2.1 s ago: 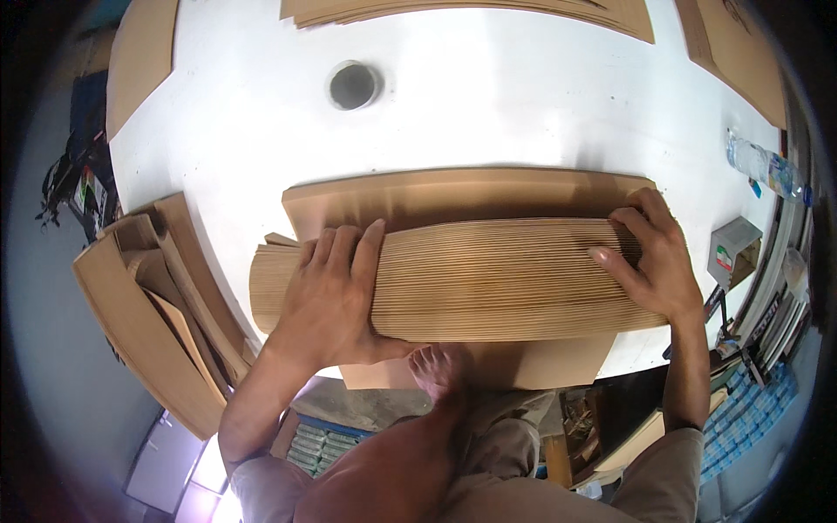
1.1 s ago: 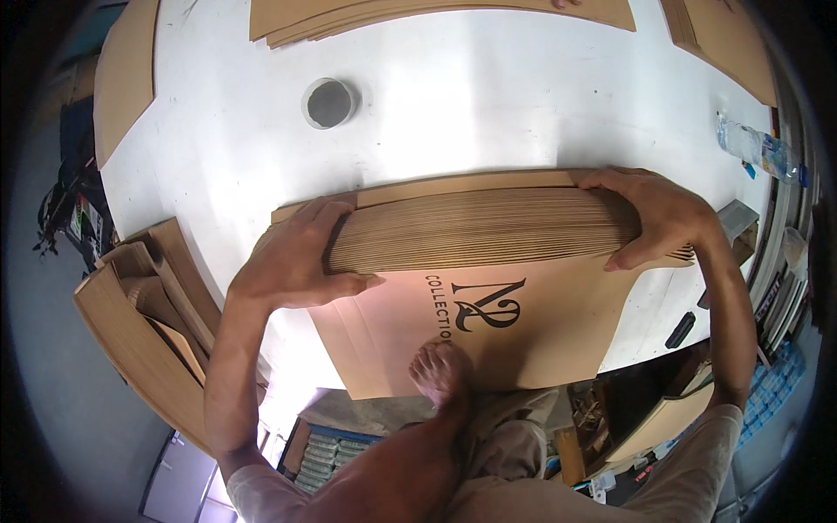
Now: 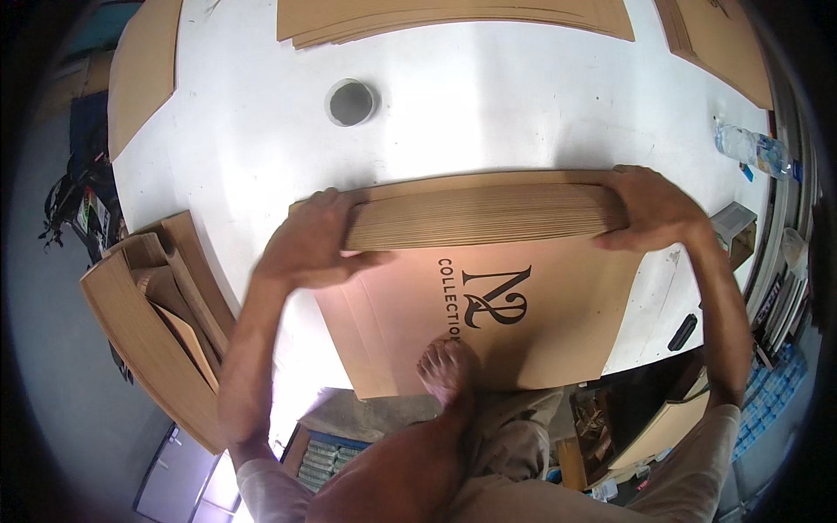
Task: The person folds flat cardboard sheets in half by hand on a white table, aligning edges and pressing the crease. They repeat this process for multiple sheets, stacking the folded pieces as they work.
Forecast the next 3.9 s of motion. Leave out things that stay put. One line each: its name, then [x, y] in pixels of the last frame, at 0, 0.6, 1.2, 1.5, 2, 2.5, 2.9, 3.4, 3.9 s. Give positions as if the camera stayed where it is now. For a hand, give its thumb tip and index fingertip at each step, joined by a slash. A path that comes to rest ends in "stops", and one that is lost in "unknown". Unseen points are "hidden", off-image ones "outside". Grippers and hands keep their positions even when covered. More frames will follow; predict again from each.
left hand: [387, 263]/[358, 200] [428, 226]/[372, 196] [481, 208]/[422, 193] [478, 203]/[435, 201] [466, 168]/[446, 189] [474, 152]/[456, 184] [361, 205]/[337, 203] [321, 207]/[310, 209] [319, 189]/[313, 204]
right hand: [591, 245]/[602, 188] [554, 230]/[592, 186] [495, 212]/[555, 186] [489, 205]/[532, 192] [470, 154]/[511, 189] [465, 138]/[498, 180] [569, 197]/[599, 193] [599, 178]/[621, 189] [607, 162]/[626, 183]

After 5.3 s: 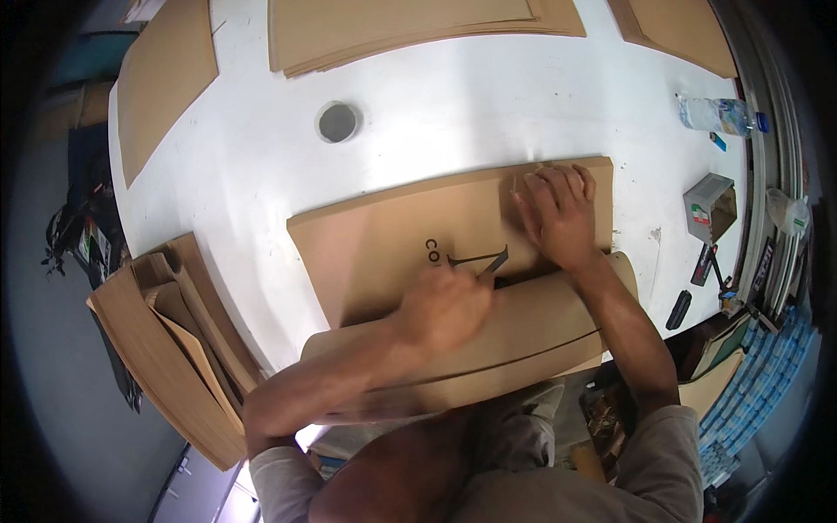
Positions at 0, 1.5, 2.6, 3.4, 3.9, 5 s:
left hand: [490, 322]/[464, 312] [357, 218]/[347, 214] [364, 234]/[351, 236] [404, 203]/[387, 204] [371, 208]/[340, 210] [356, 221]/[343, 218]
right hand: [524, 193]/[530, 177] [555, 192]/[557, 172] [564, 199]/[570, 192] [520, 183]/[532, 178] [543, 173]/[568, 171] [551, 188]/[563, 179]

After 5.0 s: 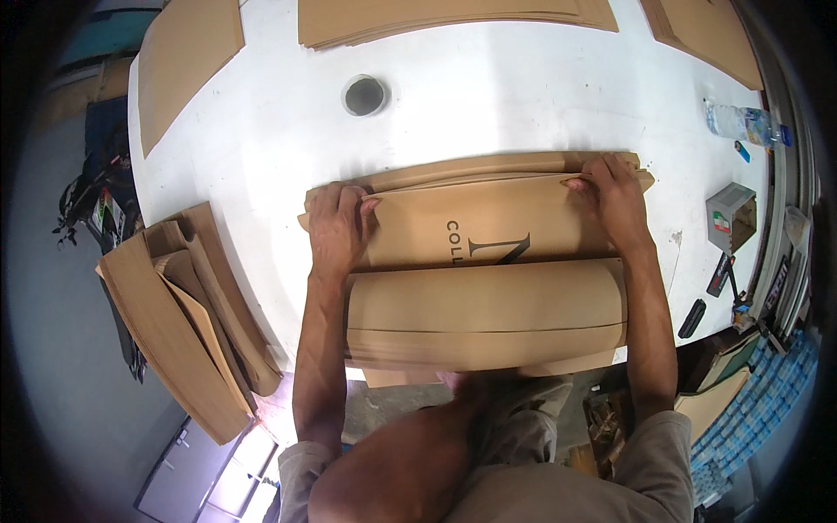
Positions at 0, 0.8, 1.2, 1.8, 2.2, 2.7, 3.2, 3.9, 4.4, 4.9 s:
left hand: [376, 198]/[362, 195] [366, 197]/[354, 198] [367, 195]/[354, 197] [381, 204]/[366, 198] [384, 201]/[369, 198] [383, 207]/[366, 201] [395, 213]/[365, 201] [383, 222]/[342, 204] [382, 216]/[334, 209] [372, 212]/[336, 190]
right hand: [574, 180]/[587, 171] [590, 172]/[613, 174] [604, 166]/[623, 166] [581, 185]/[586, 165] [582, 184]/[586, 164] [580, 183]/[588, 164] [586, 185]/[590, 160] [590, 191]/[592, 164] stops

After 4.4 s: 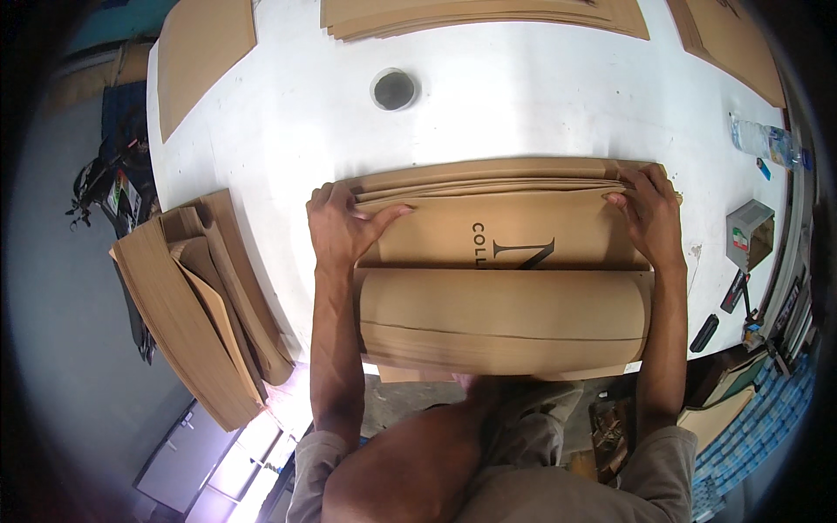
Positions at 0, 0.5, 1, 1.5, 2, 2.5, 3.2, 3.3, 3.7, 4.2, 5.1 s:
left hand: [405, 211]/[357, 202] [396, 206]/[360, 183] [414, 210]/[395, 192] [413, 204]/[395, 196] [410, 207]/[390, 200] [409, 209]/[385, 195] [414, 210]/[387, 185] [413, 210]/[386, 186] [418, 210]/[386, 198] stops
right hand: [613, 196]/[621, 168] [615, 195]/[620, 173] [604, 200]/[614, 185] [602, 203]/[609, 165] [598, 196]/[616, 160] [595, 197]/[617, 171] [602, 206]/[620, 171] [603, 210]/[622, 179] [603, 200]/[620, 169] [608, 204]/[626, 181] [602, 201]/[621, 166]

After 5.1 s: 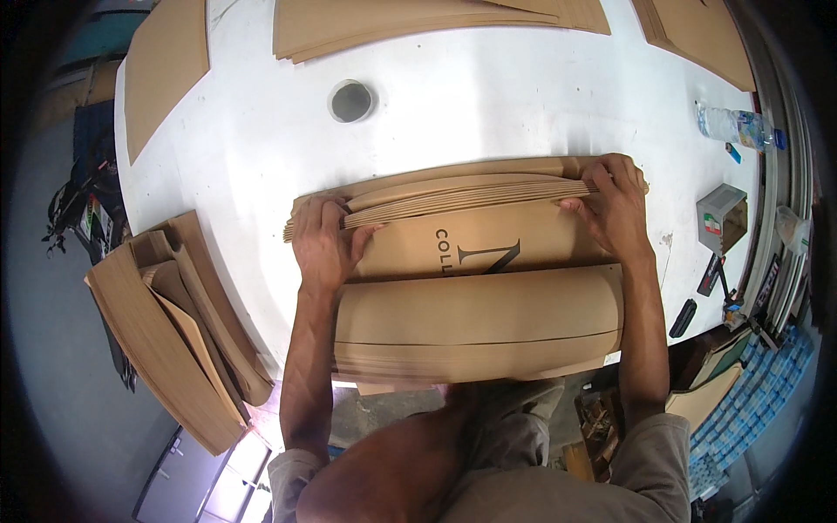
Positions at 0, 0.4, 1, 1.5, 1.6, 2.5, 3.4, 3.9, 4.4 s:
left hand: [376, 222]/[343, 214] [378, 221]/[347, 205] [374, 224]/[343, 214] [374, 227]/[345, 215] [372, 232]/[342, 221] [377, 226]/[352, 206] [388, 227]/[363, 206] [384, 228]/[349, 198] [382, 226]/[349, 206]
right hand: [568, 199]/[585, 163] [566, 201]/[583, 169] [567, 204]/[588, 164] [564, 212]/[595, 172] [566, 215]/[601, 176] [558, 209]/[569, 177] [549, 211]/[568, 168] [549, 213]/[576, 160] [560, 213]/[579, 164]

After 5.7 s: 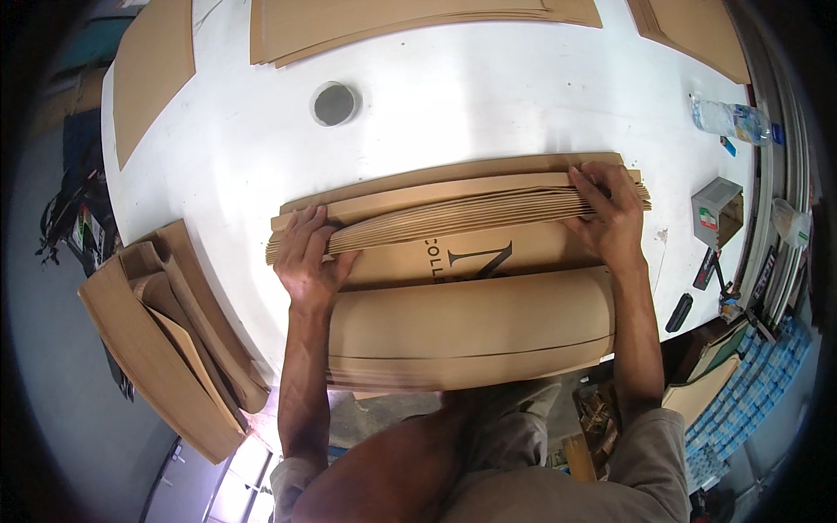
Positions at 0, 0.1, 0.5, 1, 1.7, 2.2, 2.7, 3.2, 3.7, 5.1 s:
left hand: [357, 239]/[335, 225] [357, 240]/[334, 227] [364, 235]/[334, 218] [374, 230]/[335, 205] [366, 236]/[332, 213] [360, 239]/[332, 217] [365, 234]/[334, 214] [360, 237]/[338, 211] [361, 238]/[335, 217] [358, 238]/[339, 207]
right hand: [568, 217]/[573, 168] [568, 215]/[574, 170] [553, 213]/[572, 176] [550, 212]/[573, 161] [551, 215]/[578, 168] [554, 216]/[580, 168] [557, 207]/[575, 158] [557, 214]/[569, 156] [557, 214]/[576, 174] [567, 215]/[580, 168]

